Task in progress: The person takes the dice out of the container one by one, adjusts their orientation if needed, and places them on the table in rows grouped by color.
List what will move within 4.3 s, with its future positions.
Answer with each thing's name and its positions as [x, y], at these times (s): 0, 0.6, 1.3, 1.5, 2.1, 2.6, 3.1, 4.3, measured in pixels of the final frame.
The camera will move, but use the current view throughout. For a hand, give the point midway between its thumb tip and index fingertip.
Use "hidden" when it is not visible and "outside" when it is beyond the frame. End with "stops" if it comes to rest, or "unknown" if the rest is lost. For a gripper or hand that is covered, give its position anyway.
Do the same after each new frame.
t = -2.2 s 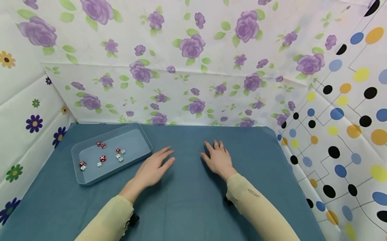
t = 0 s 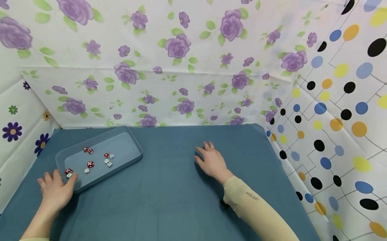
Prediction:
blue plastic tray: [99, 158] [99, 158] [119, 156] [128, 156] [154, 153] [158, 152] [160, 152] [164, 149]
white die: [112, 156] [112, 155] [129, 156] [137, 156] [161, 156] [165, 154] [167, 155] [171, 153]
white die: [109, 164] [109, 164] [126, 164] [134, 164] [157, 163] [161, 162] [162, 162] [166, 160]
white die: [106, 161] [107, 161] [124, 161] [132, 160] [155, 159] [160, 158] [161, 157] [165, 156]
left hand: [64, 170] [67, 169] [88, 163] [97, 160] [124, 155] [128, 153] [130, 151] [132, 148]

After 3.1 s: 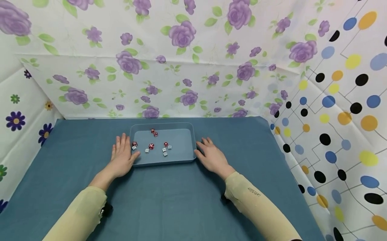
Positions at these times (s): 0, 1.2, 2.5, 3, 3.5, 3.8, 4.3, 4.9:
right hand: [193, 146] [194, 143] [177, 144] [174, 145] stops

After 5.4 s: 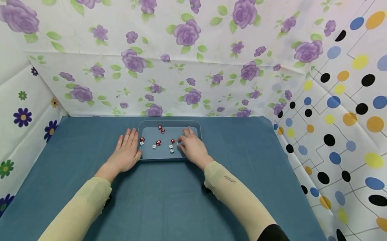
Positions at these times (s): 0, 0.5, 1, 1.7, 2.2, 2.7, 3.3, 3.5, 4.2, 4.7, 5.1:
white die: [179, 143] [194, 142] [206, 145] [208, 156] stops
right hand: [177, 144] [191, 142] [203, 146] [205, 156] [205, 157] [205, 157] [205, 157] [205, 157] [203, 148] [193, 143] [183, 145]

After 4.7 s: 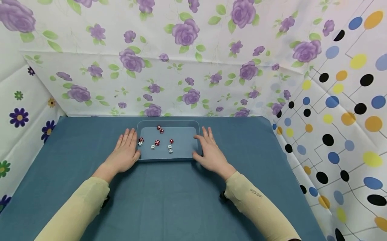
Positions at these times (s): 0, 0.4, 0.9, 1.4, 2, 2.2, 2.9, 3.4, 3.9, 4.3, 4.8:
right hand: [191, 143] [182, 145] [171, 150] [169, 150] [170, 151] [171, 151] [171, 150] [171, 151] [171, 151] stops

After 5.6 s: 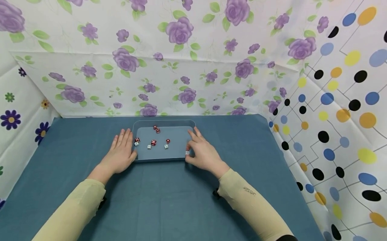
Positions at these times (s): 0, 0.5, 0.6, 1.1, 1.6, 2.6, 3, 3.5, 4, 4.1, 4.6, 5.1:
white die: [187, 153] [200, 155] [203, 155] [208, 155] stops
right hand: [186, 154] [198, 156] [200, 155] [207, 155] stops

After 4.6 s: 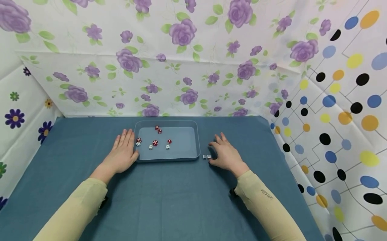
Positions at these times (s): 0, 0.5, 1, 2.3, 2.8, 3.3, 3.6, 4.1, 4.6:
right hand: [206, 152] [202, 147] [190, 145] [167, 147] stops

